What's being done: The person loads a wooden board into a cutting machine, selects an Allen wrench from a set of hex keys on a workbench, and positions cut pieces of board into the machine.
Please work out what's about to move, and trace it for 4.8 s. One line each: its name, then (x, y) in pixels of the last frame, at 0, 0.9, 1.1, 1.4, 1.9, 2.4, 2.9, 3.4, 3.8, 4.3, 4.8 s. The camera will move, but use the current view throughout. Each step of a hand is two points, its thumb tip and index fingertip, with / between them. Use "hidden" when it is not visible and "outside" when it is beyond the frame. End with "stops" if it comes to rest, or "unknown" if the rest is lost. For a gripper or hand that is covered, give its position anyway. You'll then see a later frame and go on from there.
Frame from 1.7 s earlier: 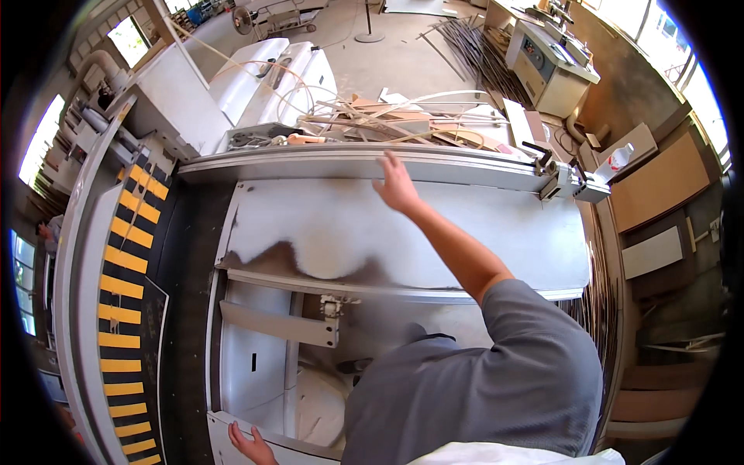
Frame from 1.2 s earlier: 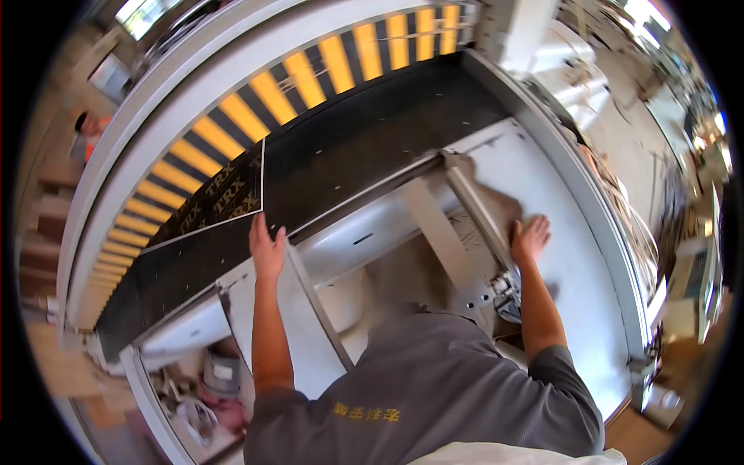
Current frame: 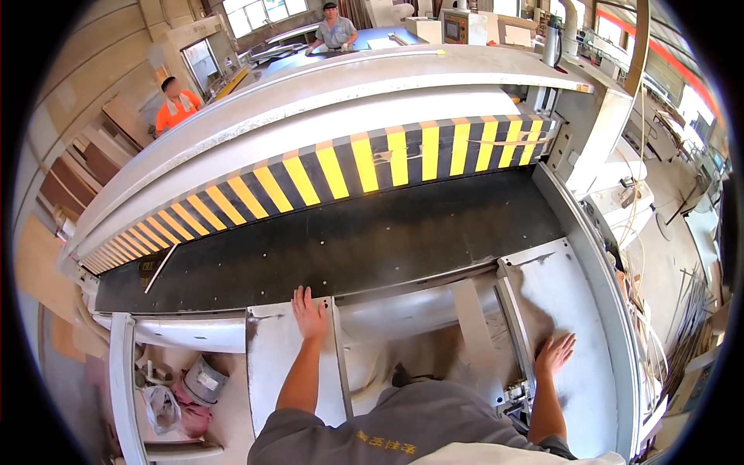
dark wooden board with gold TRX lettering: (152, 264) (152, 264) (152, 264) (152, 264) (152, 264) (219, 272) (225, 279) (216, 274) (221, 280) (239, 248) (254, 264)
left hand: (321, 302)/(308, 287) (330, 351)/(316, 338) (329, 351)/(314, 338) (329, 350)/(314, 336) (312, 317)/(293, 305) (263, 262)/(243, 262) (214, 314)/(197, 316) (247, 281)/(230, 279) (196, 317)/(184, 311) (240, 271)/(224, 268) (237, 309)/(220, 302)
right hand: (553, 339)/(572, 334) (546, 323)/(564, 314) unknown

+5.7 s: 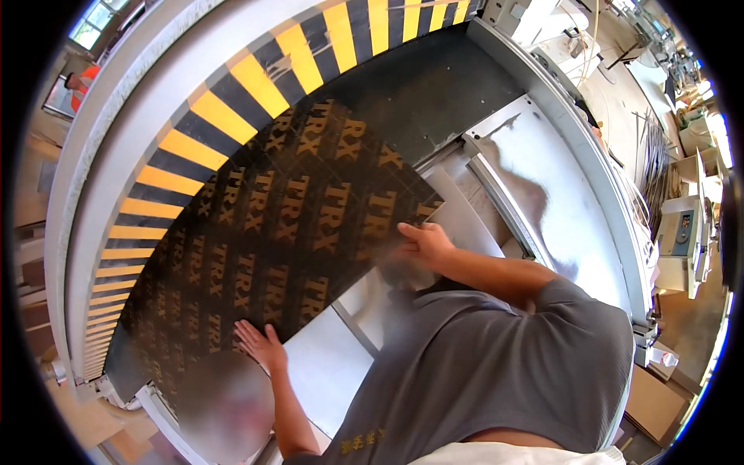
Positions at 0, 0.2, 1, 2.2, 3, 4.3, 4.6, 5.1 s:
dark wooden board with gold TRX lettering: (250, 238) (295, 225) (311, 241) (298, 145) (295, 137) (243, 178) stops
left hand: (268, 324)/(242, 319) (305, 317)/(277, 303) (334, 323)/(317, 297) (261, 215)/(251, 189) (246, 186)/(233, 177) (324, 210)/(314, 187) (294, 277)/(275, 259) (261, 357)/(244, 359)
right hand: (404, 224)/(403, 231) (461, 185)/(456, 194) (429, 201)/(449, 180) (459, 196)/(483, 175) unknown

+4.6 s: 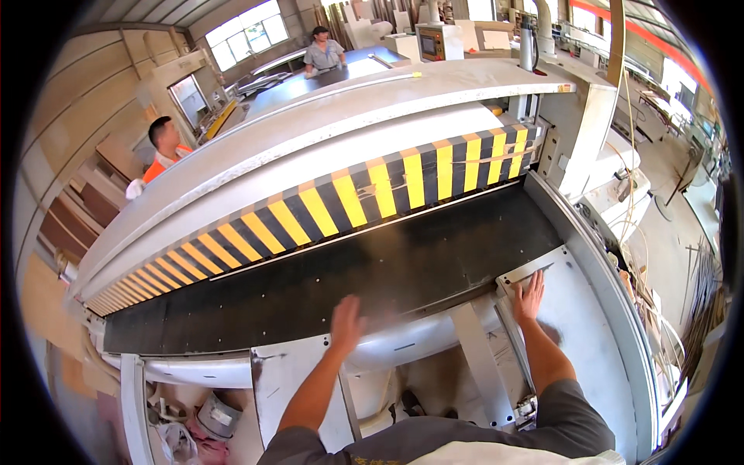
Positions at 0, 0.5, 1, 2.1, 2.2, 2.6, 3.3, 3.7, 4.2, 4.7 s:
left hand: (364, 320)/(356, 299) (291, 380)/(273, 374) unknown
right hand: (519, 286)/(538, 271) (550, 323)/(565, 307) unknown

